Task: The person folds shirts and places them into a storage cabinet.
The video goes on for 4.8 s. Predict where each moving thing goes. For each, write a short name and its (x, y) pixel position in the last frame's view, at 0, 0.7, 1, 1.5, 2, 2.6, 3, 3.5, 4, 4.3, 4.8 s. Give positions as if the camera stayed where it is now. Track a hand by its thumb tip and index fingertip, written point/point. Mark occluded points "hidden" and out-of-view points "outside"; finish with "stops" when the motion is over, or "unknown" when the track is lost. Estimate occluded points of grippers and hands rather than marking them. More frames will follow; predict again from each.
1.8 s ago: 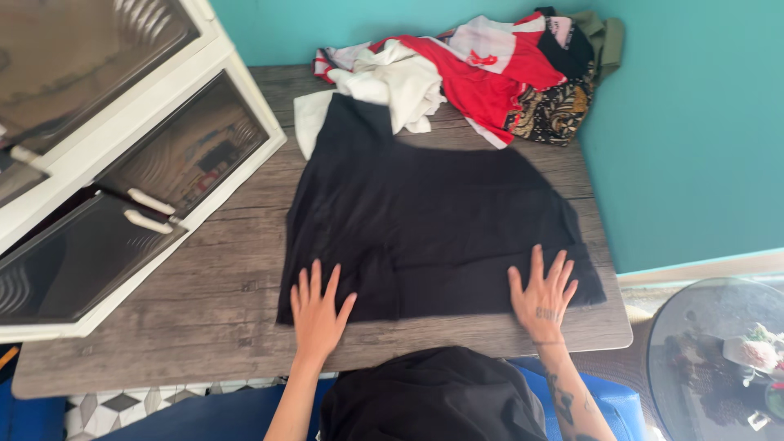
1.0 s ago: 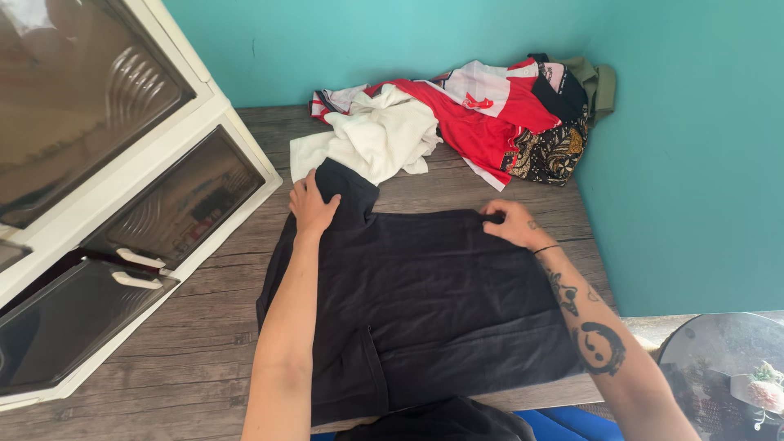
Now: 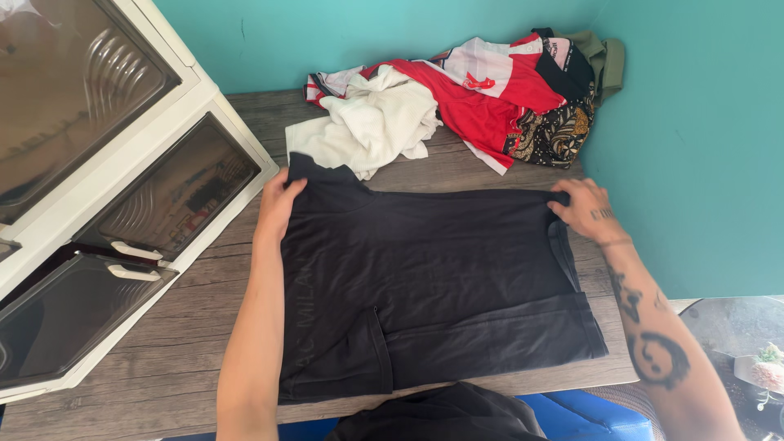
black AC Milan t-shirt: (429, 282) (423, 312) (428, 312) (427, 313) (429, 309) (426, 312) (430, 312) (405, 310) (385, 318) (376, 321) (370, 321)
left hand: (304, 181)/(307, 169) (305, 320)/(312, 308) (309, 325)/(315, 307) (283, 272)/(283, 258) (273, 269)/(279, 259) (316, 270)/(308, 252) (322, 269)/(309, 248) (497, 245)/(499, 219) (520, 246)/(534, 232) (389, 257)/(401, 251) (410, 354)/(385, 326)
right hand: (551, 202)/(557, 189) (494, 275)/(494, 257) (314, 343)/(309, 294) (315, 346)/(310, 332) (363, 265)/(371, 279) (351, 311)/(356, 288) (398, 327)/(380, 312) (575, 340)/(606, 338) (525, 352)/(564, 323) (411, 394)/(415, 350) (451, 258)/(456, 237)

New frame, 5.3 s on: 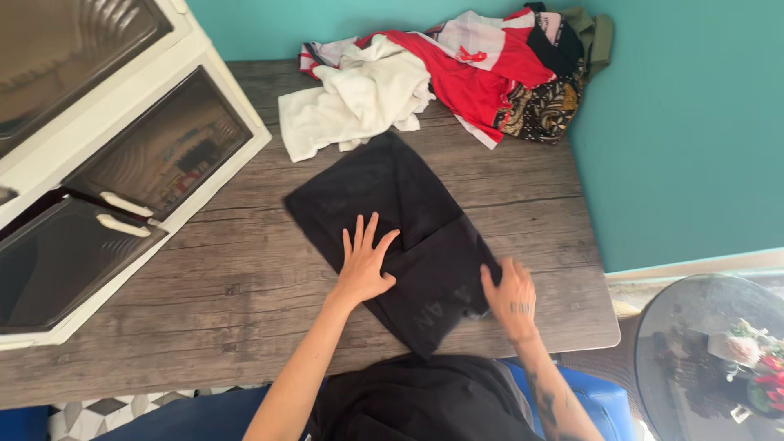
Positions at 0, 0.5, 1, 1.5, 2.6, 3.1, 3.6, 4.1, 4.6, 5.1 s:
black AC Milan t-shirt: (402, 239) (413, 240) (408, 267) (404, 251) (394, 253) (398, 251) (385, 263) (268, 304) (272, 288) (221, 312)
small smoky translucent cabinet door: (67, 267) (67, 267) (67, 267) (67, 267) (67, 267) (67, 267) (67, 267) (67, 267) (67, 267) (40, 290)
left hand: (385, 277)/(396, 236) (397, 354)/(395, 327) (360, 338)/(357, 326) (337, 220)/(314, 209) (341, 279)/(325, 250) (332, 273)/(310, 252) (317, 274)/(303, 254) (201, 363)/(195, 348) (249, 337)/(215, 320) (151, 256)/(101, 243)
right hand: (483, 268)/(498, 263) (489, 308)/(506, 292) (532, 319)/(511, 320) (466, 221)/(475, 205) (443, 258)/(462, 230) (453, 232)/(457, 230) (395, 226)/(410, 177) (290, 274)/(294, 248) (323, 231)/(336, 215) (142, 231)/(116, 208)

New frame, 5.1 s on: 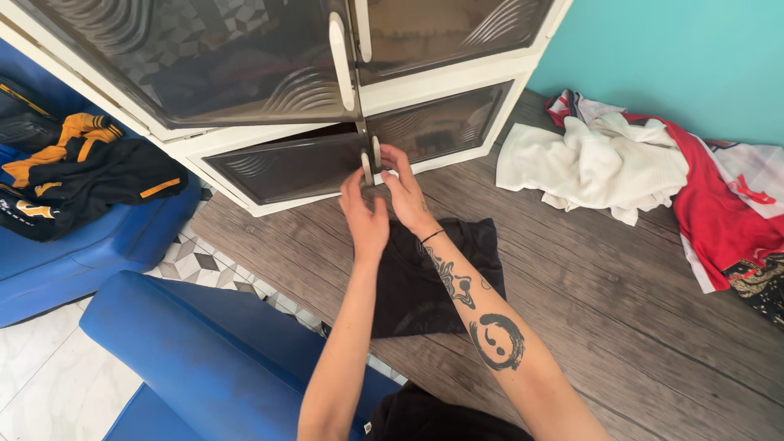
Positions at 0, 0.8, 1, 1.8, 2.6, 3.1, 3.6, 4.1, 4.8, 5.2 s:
black AC Milan t-shirt: (416, 282) (416, 282) (416, 282) (427, 290) (331, 176) (306, 144) (314, 160) (329, 170) (333, 161) (333, 161)
red and white polo shirt: (735, 202) (735, 202) (735, 202) (735, 202) (735, 202) (735, 202) (735, 202) (735, 202) (735, 202) (723, 232)
small smoky translucent cabinet door: (288, 168) (206, 238) (212, 235) (226, 244) stops
small smoky translucent cabinet door: (439, 126) (559, 148) (562, 150) (555, 165) stops
left hand: (379, 196)/(362, 167) (201, 308)/(179, 308) (218, 315)/(189, 315) (379, 283)/(362, 273) (273, 173)/(256, 151) (253, 119)/(252, 121) (319, 167)/(300, 148) (321, 181)/(300, 160) (452, 293)/(439, 264) (447, 306)/(433, 280)
right hand: (385, 173)/(381, 146) (598, 197)/(604, 189) (593, 208)/(605, 197) (479, 273)/(484, 267) (388, 145)/(393, 124) (340, 105)/(334, 96) (334, 164)/(336, 140) (517, 281)/(533, 260) (613, 317)/(633, 305) (711, 290)/(741, 279)

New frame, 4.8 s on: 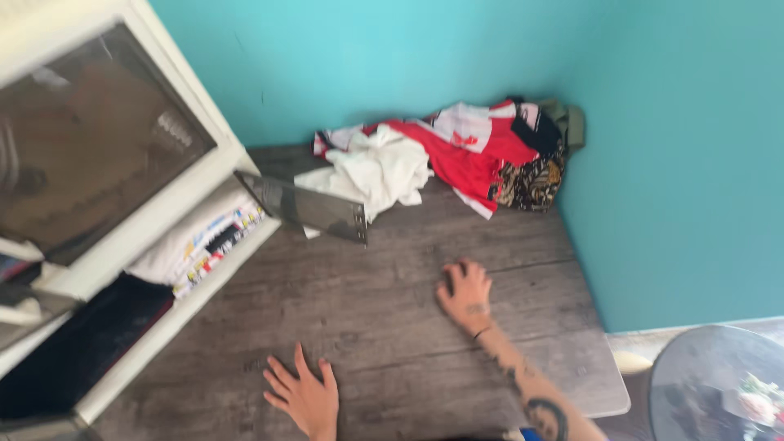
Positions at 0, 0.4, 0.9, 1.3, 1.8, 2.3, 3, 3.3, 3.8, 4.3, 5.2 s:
red and white polo shirt: (466, 149) (478, 168) (430, 267) (446, 370) (458, 372) (430, 360) (414, 349) (420, 379) (428, 388) (444, 338) (473, 308)
left hand: (322, 362)/(295, 347) (330, 374)/(304, 361) (341, 363)/(315, 346) (433, 403)/(435, 382) (382, 350)/(374, 317) (400, 406)/(397, 383) (353, 392)/(344, 381) (307, 407)/(304, 386) (429, 392)/(421, 328) (454, 299)/(456, 273) (288, 320)/(277, 300)
right hand: (441, 285)/(447, 267) (487, 216)/(495, 198) (447, 386)/(440, 371) (530, 387)/(520, 383) (559, 310)/(559, 291) (449, 370)/(453, 348) (475, 363)/(490, 334) (522, 356)/(517, 342) (518, 377)/(496, 360) (493, 334)/(465, 316) outside

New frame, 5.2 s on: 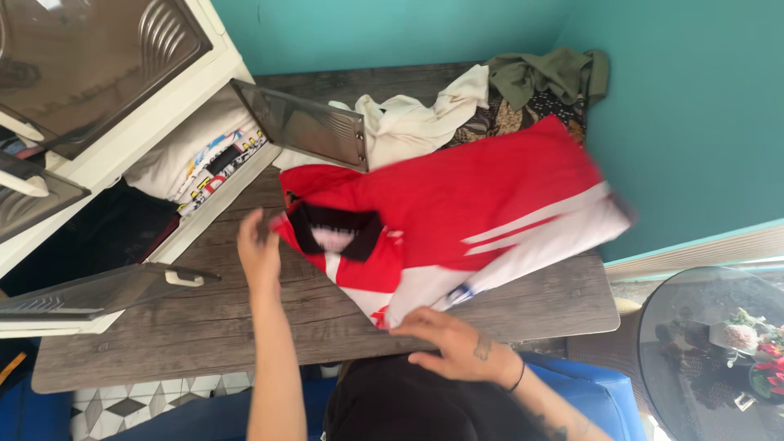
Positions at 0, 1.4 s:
red and white polo shirt: (453, 220) (392, 243)
left hand: (276, 231)/(264, 212) (321, 315)/(295, 297)
right hand: (415, 364)/(395, 337) (498, 291)/(503, 279)

